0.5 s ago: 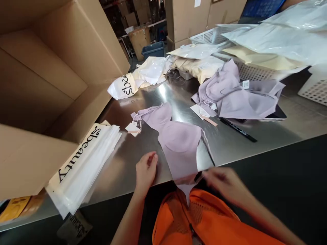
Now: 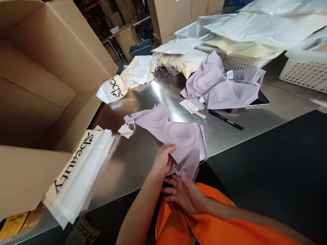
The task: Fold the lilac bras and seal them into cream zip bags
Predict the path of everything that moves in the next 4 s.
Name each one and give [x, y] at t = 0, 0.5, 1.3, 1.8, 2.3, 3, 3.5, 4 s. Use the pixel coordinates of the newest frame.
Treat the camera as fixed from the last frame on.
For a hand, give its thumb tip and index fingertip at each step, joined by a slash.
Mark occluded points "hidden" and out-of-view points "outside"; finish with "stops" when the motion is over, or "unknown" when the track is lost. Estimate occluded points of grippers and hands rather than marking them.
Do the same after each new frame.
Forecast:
lilac bra with hang tags: [171, 133] [180, 134] [177, 134] [199, 146] [160, 110] [163, 145] [168, 151] [181, 142]
right hand: [181, 173]/[167, 173] [216, 163]/[208, 170] [194, 165]/[182, 165] unknown

